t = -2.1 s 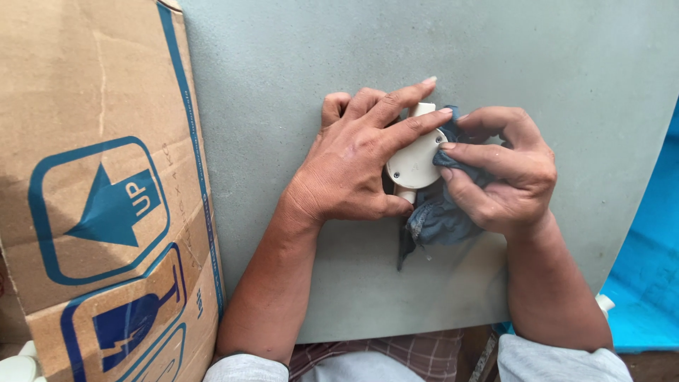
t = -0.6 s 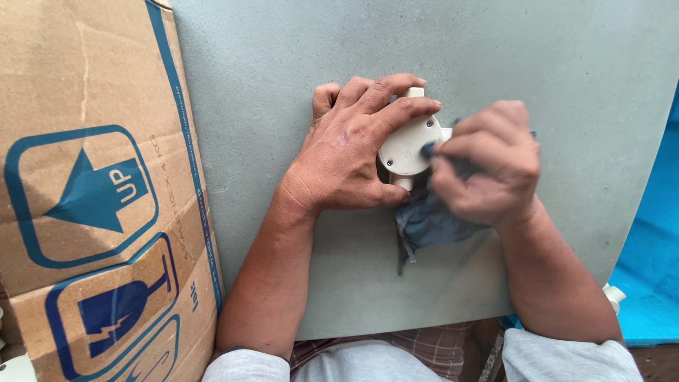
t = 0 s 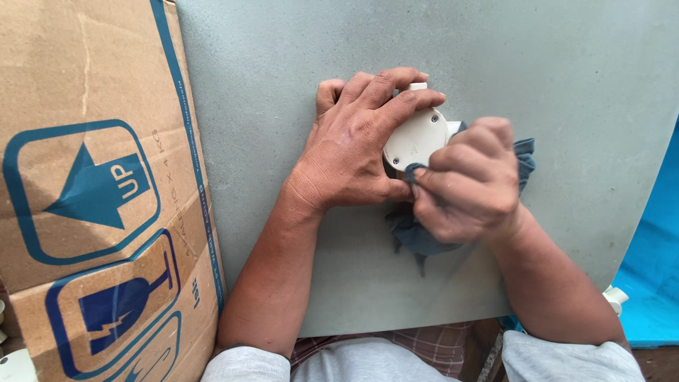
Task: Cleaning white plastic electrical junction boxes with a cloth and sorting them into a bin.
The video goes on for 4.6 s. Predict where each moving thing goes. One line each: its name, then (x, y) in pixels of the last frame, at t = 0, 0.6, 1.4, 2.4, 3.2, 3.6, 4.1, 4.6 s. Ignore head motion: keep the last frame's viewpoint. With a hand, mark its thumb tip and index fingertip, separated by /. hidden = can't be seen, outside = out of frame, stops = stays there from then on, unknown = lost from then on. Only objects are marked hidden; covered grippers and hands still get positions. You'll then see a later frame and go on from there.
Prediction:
white round plastic junction box: (416, 138) (425, 135) (427, 135) (427, 133) (428, 133) (428, 131) (436, 126) (434, 124)
dark blue cloth: (451, 202) (448, 204) (452, 202) (454, 201) (471, 189) (462, 193) (468, 188) (468, 191)
left hand: (413, 186)/(439, 102) (425, 165)/(446, 95) (431, 169)/(433, 96) (433, 172)/(433, 98) (424, 171)/(432, 98) (434, 167)/(434, 95) (421, 178)/(443, 88) (430, 175)/(439, 87)
right hand: (416, 176)/(420, 180) (441, 151)/(449, 154) (449, 149)/(456, 153) (438, 159)/(451, 168) (484, 124)/(488, 130) (444, 142)/(448, 145) (458, 126)/(459, 127) (457, 129)/(461, 132)

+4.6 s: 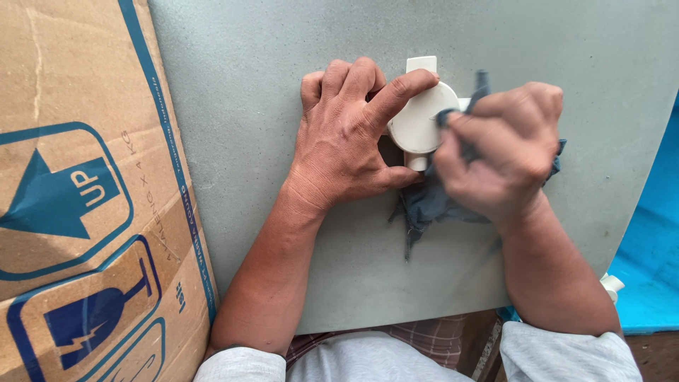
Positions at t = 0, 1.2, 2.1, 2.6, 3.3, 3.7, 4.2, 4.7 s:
left hand: (421, 169)/(427, 78) (427, 152)/(431, 78) (428, 143)/(429, 78) (418, 147)/(429, 74) (422, 141)/(427, 69) (414, 147)/(428, 74) (418, 141)/(422, 72) (413, 147)/(431, 70)
right hand: (447, 122)/(451, 124) (443, 134)/(445, 134) (444, 124)/(445, 131) (422, 146)/(424, 147) (428, 139)/(428, 144) (425, 139)/(426, 145) (422, 141)/(425, 150) (431, 139)/(431, 144)

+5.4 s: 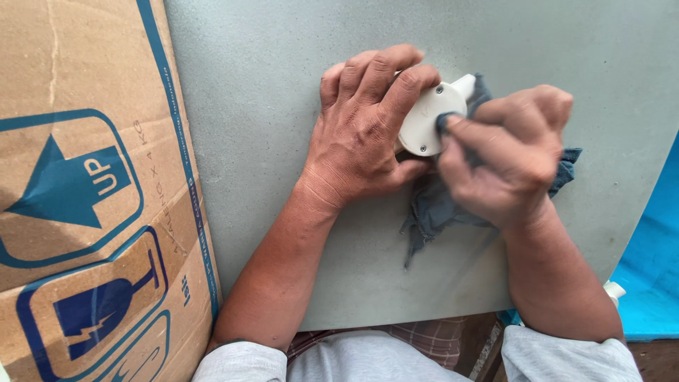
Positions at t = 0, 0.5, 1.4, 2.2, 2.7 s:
right hand: (448, 128)/(449, 126) (465, 115)/(465, 107) (452, 130)/(452, 122) (448, 133)/(452, 136) (432, 149)/(435, 149)

